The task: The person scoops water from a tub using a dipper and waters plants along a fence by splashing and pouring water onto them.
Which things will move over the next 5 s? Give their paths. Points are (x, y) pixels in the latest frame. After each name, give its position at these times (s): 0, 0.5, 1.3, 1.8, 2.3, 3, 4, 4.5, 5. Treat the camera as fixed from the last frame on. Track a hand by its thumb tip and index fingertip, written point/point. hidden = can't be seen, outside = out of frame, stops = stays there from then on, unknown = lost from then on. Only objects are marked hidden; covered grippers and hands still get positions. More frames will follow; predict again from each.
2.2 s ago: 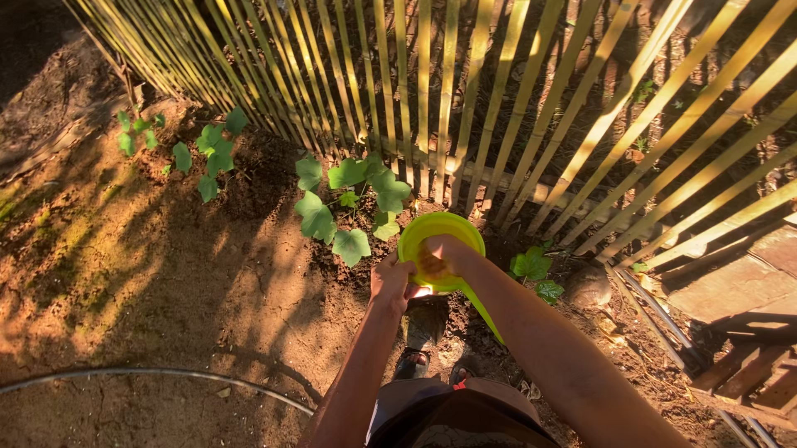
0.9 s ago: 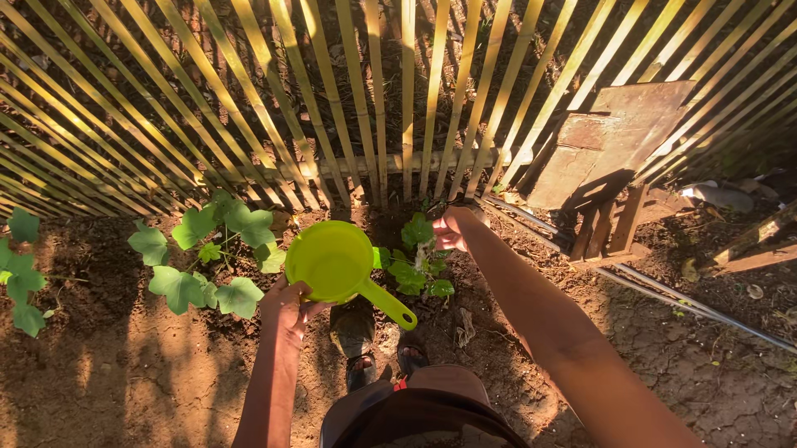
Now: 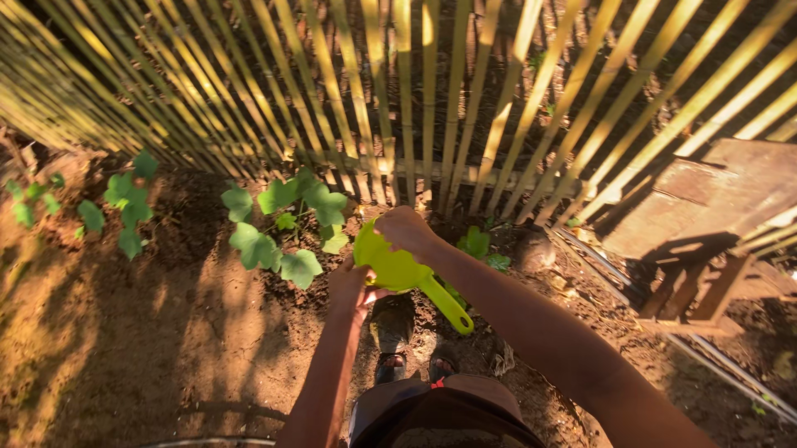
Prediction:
lime green plastic dipper: (392, 264) (396, 251) (384, 253) (389, 249) (380, 249) (386, 253) (398, 259) (386, 258) (374, 258)
left hand: (371, 273)/(366, 253) (373, 272)/(366, 252) (362, 273)/(354, 257) (364, 272)/(356, 253) (357, 272)/(348, 252) (364, 276)/(356, 255) (372, 278)/(366, 260) (364, 281)/(353, 261) (357, 274)/(347, 259)
right hand: (375, 228)/(377, 235) (370, 252)/(367, 259) (475, 198)/(473, 200) (491, 223)/(481, 224) (407, 203)/(405, 209) (366, 242)/(361, 249) (490, 214)/(483, 214) (475, 229)/(479, 229) (377, 226)/(384, 235)

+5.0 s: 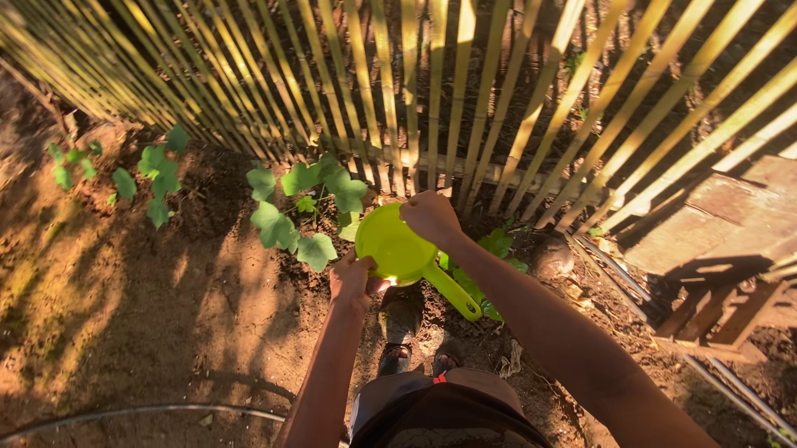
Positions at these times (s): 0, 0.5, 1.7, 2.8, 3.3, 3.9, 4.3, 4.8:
lime green plastic dipper: (396, 245) (391, 243) (424, 235) (497, 242) (503, 232) (509, 227) (505, 223) (503, 219)
left hand: (378, 259)/(369, 244) (364, 262)/(360, 245) (397, 248)/(397, 234) (443, 222)/(457, 244) (483, 224)/(494, 227) (477, 219)/(489, 219) (474, 217)/(486, 217) (472, 217)/(482, 219)
right hand: (403, 213)/(409, 223) (367, 248)/(374, 251) (514, 214)/(510, 220) (499, 283)/(496, 288) (498, 298)/(514, 292) (506, 289)/(524, 287) (503, 285)/(526, 279) (503, 281)/(527, 276)

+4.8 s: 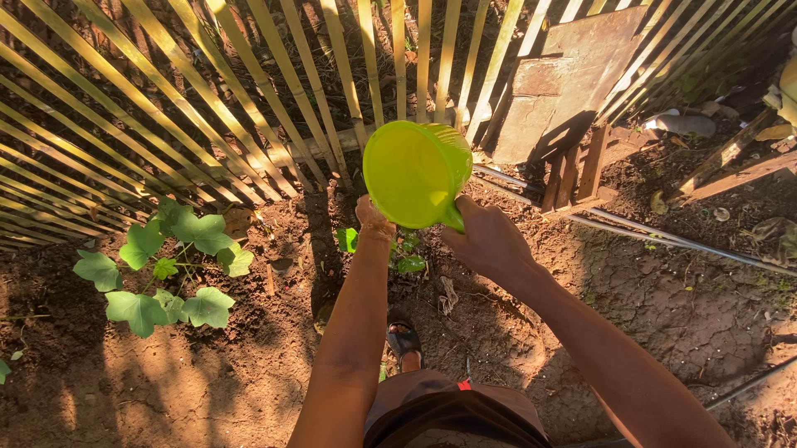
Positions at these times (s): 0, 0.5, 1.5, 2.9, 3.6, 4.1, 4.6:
lime green plastic dipper: (415, 174) (416, 175) (398, 188) (434, 193) (400, 197) (437, 215) (465, 257)
left hand: (374, 185)/(383, 181) (372, 194)/(382, 189) (361, 222)/(372, 219) (389, 203)/(393, 197) (376, 229)/(379, 220) (352, 264)/(343, 236) (342, 251)/(331, 227)
right hand: (446, 232)/(461, 215) (444, 233)/(460, 215) (436, 246)/(446, 222) (466, 251)/(476, 233) (440, 257)/(440, 238) (450, 264)/(460, 246) (452, 299)/(458, 304)

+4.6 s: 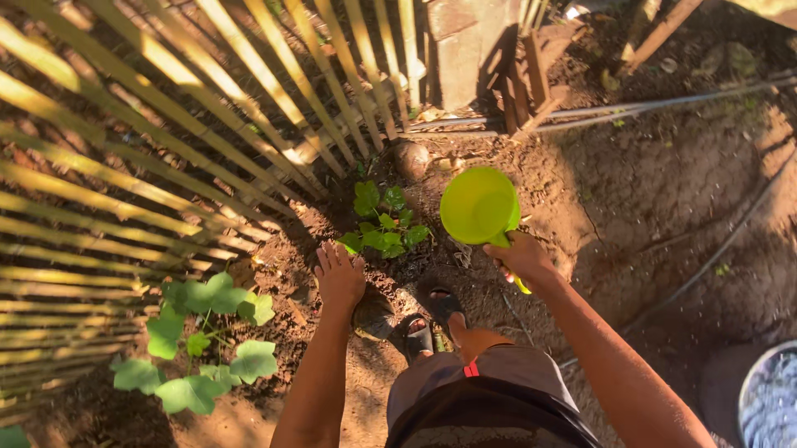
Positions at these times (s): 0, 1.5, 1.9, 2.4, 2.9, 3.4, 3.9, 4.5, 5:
lime green plastic dipper: (479, 207) (698, 357) (731, 374) (748, 385) (778, 382) (692, 405) (720, 402) (726, 390) (789, 355)
left hand: (360, 259)/(338, 242) (622, 249)/(606, 225) (654, 274)/(650, 253) (683, 288)/(683, 265) (702, 297)/(696, 277) (690, 314)/(684, 290) (679, 327)/(674, 306) (675, 331)/(668, 311) (678, 314)/(662, 295)
right hand: (486, 249)/(492, 251) (670, 381)/(660, 388) (689, 390)/(683, 395) (705, 397)/(703, 403) (744, 395)/(732, 398) (671, 406)/(664, 411) (687, 408)/(684, 416) (713, 414)/(702, 413) (790, 403)/(778, 406)

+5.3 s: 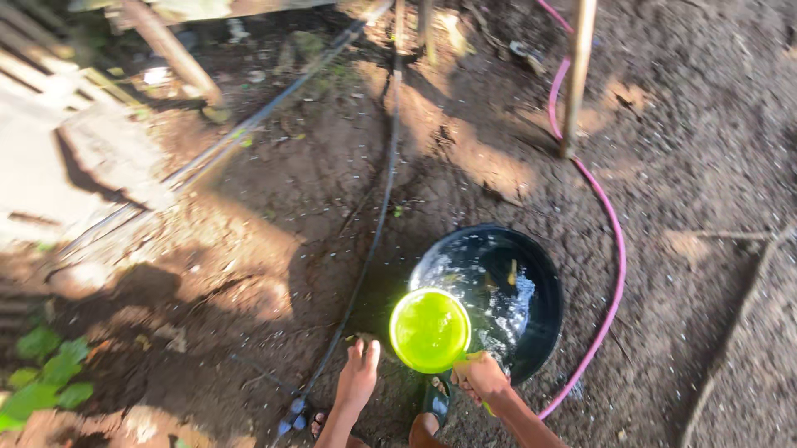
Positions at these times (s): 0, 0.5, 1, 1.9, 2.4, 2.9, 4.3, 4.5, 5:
lime green plastic dipper: (430, 331) (380, 369) outside outside outside outside outside outside outside
left hand: (374, 349)/(358, 339) (366, 399)/(353, 378) outside outside outside outside outside outside outside
right hand: (458, 370)/(457, 380) (429, 396)/(436, 408) outside outside outside outside outside outside outside

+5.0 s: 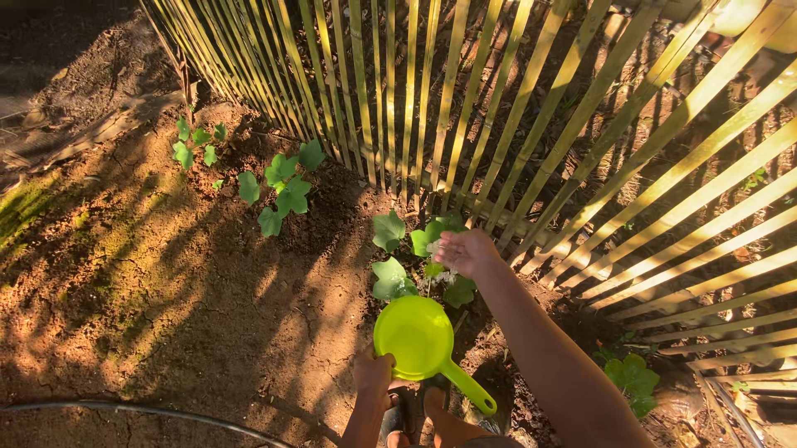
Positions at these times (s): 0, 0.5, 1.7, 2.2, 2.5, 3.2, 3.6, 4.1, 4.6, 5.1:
lime green plastic dipper: (415, 339) (414, 332) (413, 327) (410, 330) (407, 328) (414, 328) (409, 322) (415, 322) (410, 325) (409, 325)
left hand: (391, 363)/(379, 334) (391, 357)/(375, 333) (390, 351)/(374, 330) (389, 356)/(371, 334) (388, 355)/(368, 336) (397, 351)/(379, 330) (390, 347)/(371, 330) (397, 345)/(378, 325) (391, 348)/(371, 329) (391, 350)/(371, 326)
right hand: (447, 235)/(441, 235) (403, 309)/(401, 312) (395, 313)/(392, 323) (425, 247)/(419, 244) (434, 231)/(427, 232) (416, 281)/(416, 282) (452, 239)/(445, 237) (401, 307)/(400, 313) (451, 250)/(445, 246) (415, 290)/(412, 296)

